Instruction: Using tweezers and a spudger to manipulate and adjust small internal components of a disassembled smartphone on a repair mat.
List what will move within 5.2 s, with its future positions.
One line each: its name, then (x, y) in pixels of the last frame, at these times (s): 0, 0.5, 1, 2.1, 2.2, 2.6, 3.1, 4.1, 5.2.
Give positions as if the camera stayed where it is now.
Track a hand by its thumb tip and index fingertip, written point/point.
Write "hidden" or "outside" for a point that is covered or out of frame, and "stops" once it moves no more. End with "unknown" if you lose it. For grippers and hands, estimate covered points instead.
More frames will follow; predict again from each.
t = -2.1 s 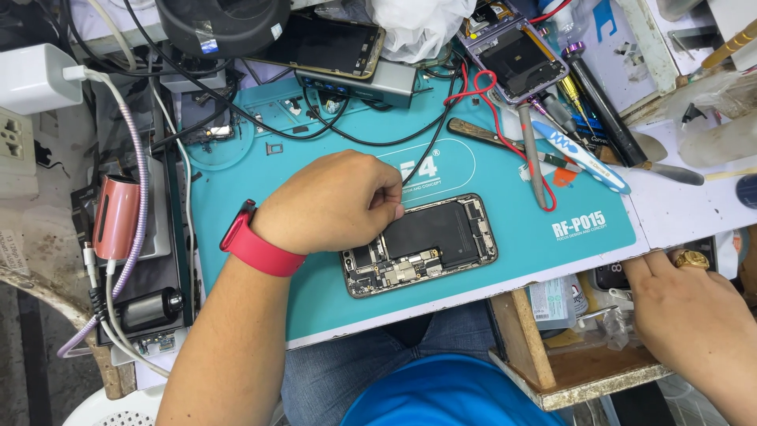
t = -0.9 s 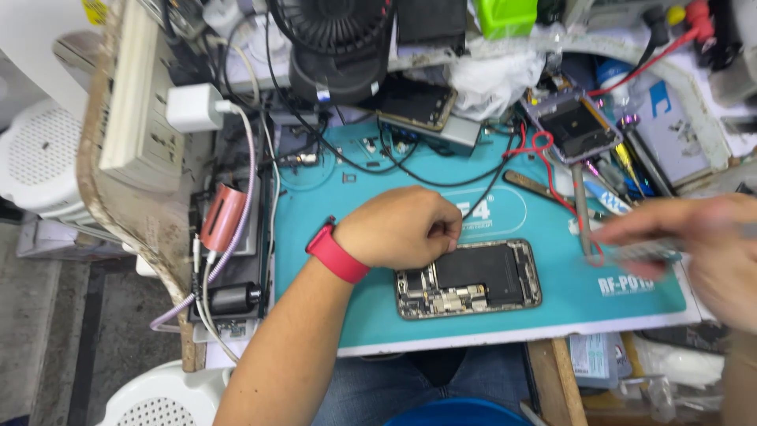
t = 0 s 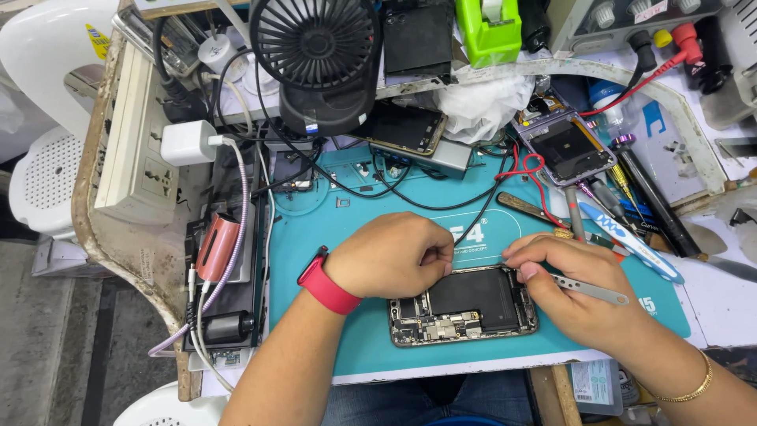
black test probe with cable: (460, 239) (460, 239) (460, 241) (460, 241) (459, 241) (460, 241) (473, 228) (445, 212) (467, 218)
left hand: (438, 267)/(435, 276) (436, 266)/(436, 276) (437, 267)/(437, 276) (431, 266)/(439, 277) (432, 267)/(440, 277) (434, 266)/(441, 276) (461, 265)/(459, 272) (423, 220)/(434, 214) (472, 264)/(470, 259)

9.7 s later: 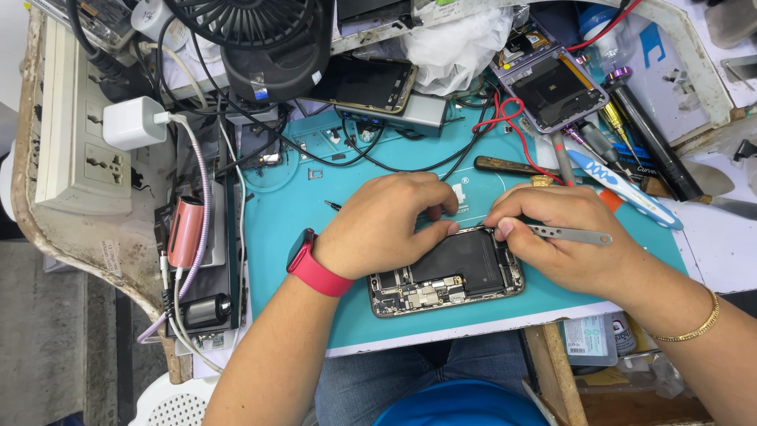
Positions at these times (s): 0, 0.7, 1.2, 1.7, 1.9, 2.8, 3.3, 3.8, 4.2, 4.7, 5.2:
metal tweezers: (555, 233) (554, 234) (555, 232) (555, 233) (554, 233) (551, 235) (547, 234) (548, 230) (542, 233) (556, 212) (542, 229)
left hand: (454, 229)/(449, 219) (454, 229)/(449, 219) (454, 229)/(449, 219) (454, 229)/(449, 218) (454, 229)/(449, 219) (448, 220)/(449, 217) (444, 219)/(448, 216) (441, 217)/(447, 217) (470, 220)/(468, 231) (443, 183)/(417, 205) (450, 230)/(443, 213)
right hand: (500, 221)/(489, 227) (500, 221)/(489, 229) (501, 220)/(491, 227) (500, 222)/(490, 228) (501, 220)/(490, 227) (505, 232)/(513, 229) (502, 235)/(510, 231) (503, 231)/(507, 231) (507, 243)/(503, 227) (520, 217)/(528, 211) (502, 231)/(512, 234)

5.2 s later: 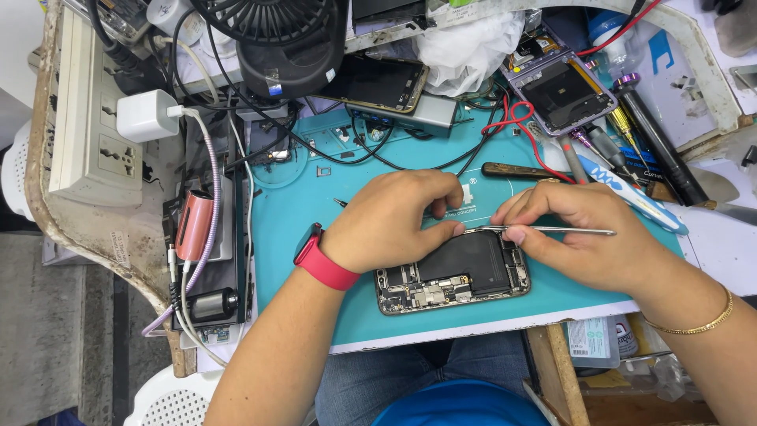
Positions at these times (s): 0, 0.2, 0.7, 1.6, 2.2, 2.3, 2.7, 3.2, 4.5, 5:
left hand: (458, 229)/(451, 213) (458, 230)/(451, 213) (457, 229)/(450, 213) (458, 230)/(450, 213) (459, 230)/(451, 212) (458, 230)/(451, 211) (458, 229)/(450, 211) (443, 197)/(445, 199) (441, 191)/(441, 192) (441, 192)/(441, 193)

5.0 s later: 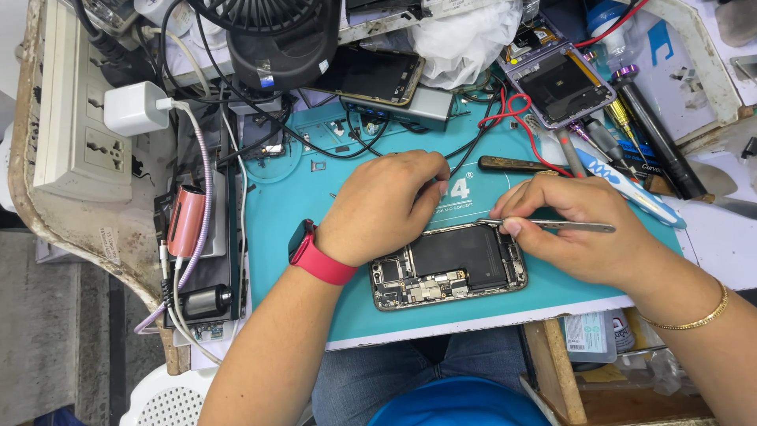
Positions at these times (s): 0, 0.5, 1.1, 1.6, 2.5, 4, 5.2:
metal tweezers: (550, 224) (552, 223) (554, 223) (556, 220) (550, 226) (545, 237) (543, 238)
left hand: (437, 186)/(437, 187) (436, 186)/(438, 188) (436, 187)/(437, 189) (436, 187)/(438, 189) (438, 189)/(438, 190) (449, 222)/(441, 215) (438, 222)/(442, 228)
right hand: (506, 223)/(517, 223) (507, 222)/(519, 223) (510, 220)/(523, 222) (511, 218)/(524, 221) (508, 228)/(517, 225) (504, 230)/(493, 230) (501, 231)/(492, 232)

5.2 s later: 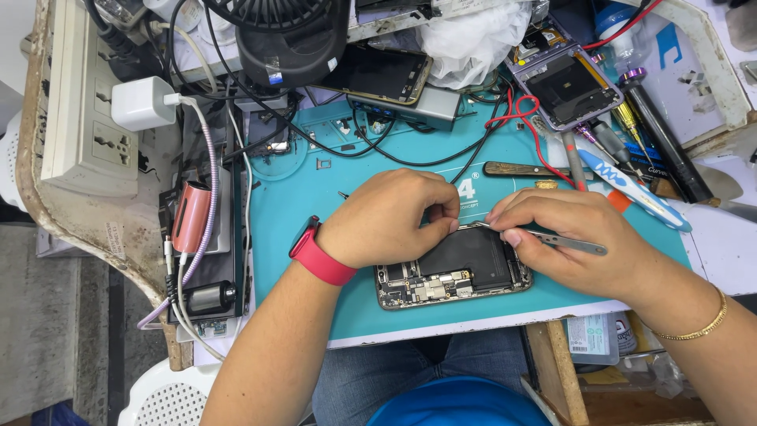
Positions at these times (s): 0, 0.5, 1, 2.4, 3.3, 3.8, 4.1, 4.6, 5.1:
right hand: (507, 231)/(498, 233) (507, 231)/(497, 232) (508, 229)/(497, 232) (509, 227)/(500, 228) (510, 227)/(499, 230) (510, 226)/(497, 228) (514, 224)/(501, 226) stops

